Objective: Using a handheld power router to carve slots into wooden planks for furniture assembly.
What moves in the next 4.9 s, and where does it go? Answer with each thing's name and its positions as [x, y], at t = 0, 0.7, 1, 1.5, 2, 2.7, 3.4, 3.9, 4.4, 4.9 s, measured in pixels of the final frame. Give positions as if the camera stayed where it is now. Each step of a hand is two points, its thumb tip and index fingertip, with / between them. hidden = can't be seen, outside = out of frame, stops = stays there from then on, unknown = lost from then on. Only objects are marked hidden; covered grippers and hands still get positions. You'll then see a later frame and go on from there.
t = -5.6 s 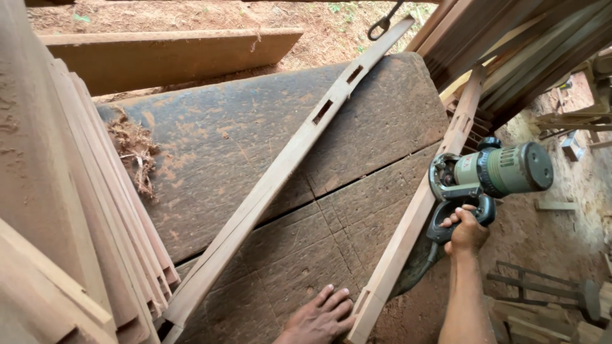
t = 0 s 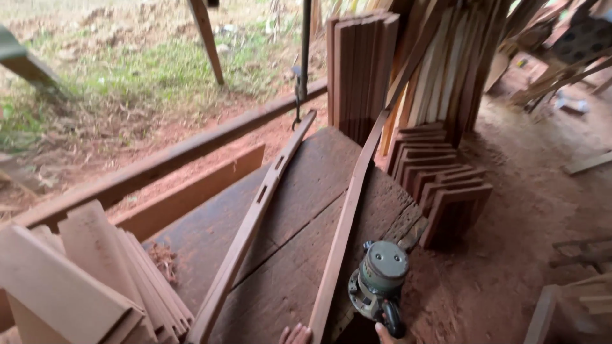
green handheld power router: [381, 277] [368, 273] [363, 250] [359, 243] [351, 286] outside outside outside outside [339, 334]
long curved wooden plank: [350, 205] [348, 213] [339, 216] [332, 221] [327, 227] [310, 275] [307, 294] [307, 296] [312, 281] [305, 247]
left hand: [309, 338]/[311, 324] outside/[307, 336] outside/[307, 333] outside outside/[310, 342] outside/[307, 331] outside/[307, 325] outside/[307, 326] outside/[307, 328] outside/[302, 341]
right hand: [379, 320]/[383, 315] [371, 327]/[374, 315] [364, 301]/[362, 296] [356, 294]/[360, 285] outside/[346, 333] outside outside outside outside outside

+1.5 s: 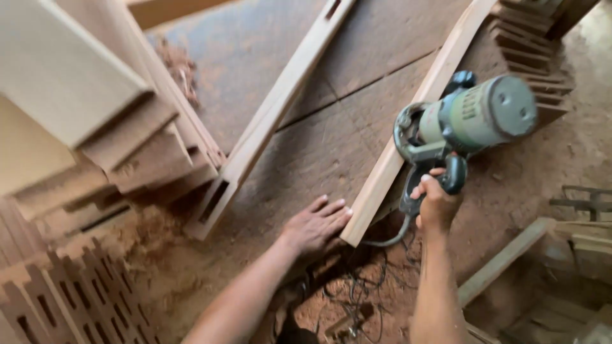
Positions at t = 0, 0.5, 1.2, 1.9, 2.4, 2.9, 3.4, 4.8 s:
green handheld power router: [459, 124] [435, 170] [384, 237] [363, 260] [365, 258] [384, 247] [400, 215] [446, 108]
long curved wooden plank: [430, 86] [421, 91] [375, 146] [362, 166] [361, 168] [374, 153] [385, 109] [443, 59]
left hand: [342, 242]/[348, 216] [342, 240]/[348, 213] [340, 232]/[344, 203] [332, 216]/[345, 197] [332, 219]/[345, 198] [333, 222]/[345, 200] [355, 254]/[338, 210] [353, 217]/[346, 199]
right hand: [426, 181]/[434, 173] [396, 225]/[406, 216] [357, 290]/[364, 279] [342, 313]/[349, 304] [343, 311]/[349, 302] [360, 306]/[366, 297] [377, 274]/[383, 263] [422, 162]/[422, 156]

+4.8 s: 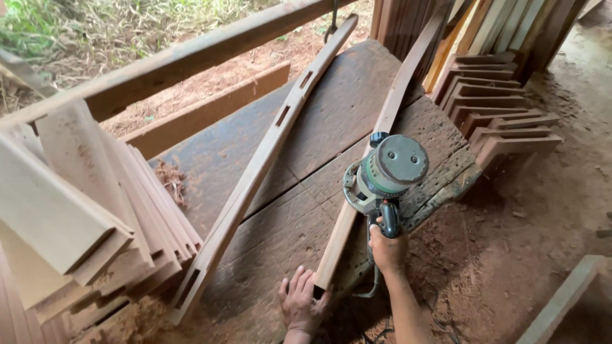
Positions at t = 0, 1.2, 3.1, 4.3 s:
green handheld power router: [386, 176] [406, 118] [410, 247] [416, 187]
long curved wooden plank: [379, 132] [371, 164] [368, 201] [375, 210]
left hand: [326, 291]/[316, 273] [362, 269]/[329, 245] [323, 320]/[314, 291] [334, 325]/[321, 293]
right hand: [376, 229]/[376, 223] [401, 165]/[400, 162] [383, 311]/[390, 296] [401, 237]/[406, 229]

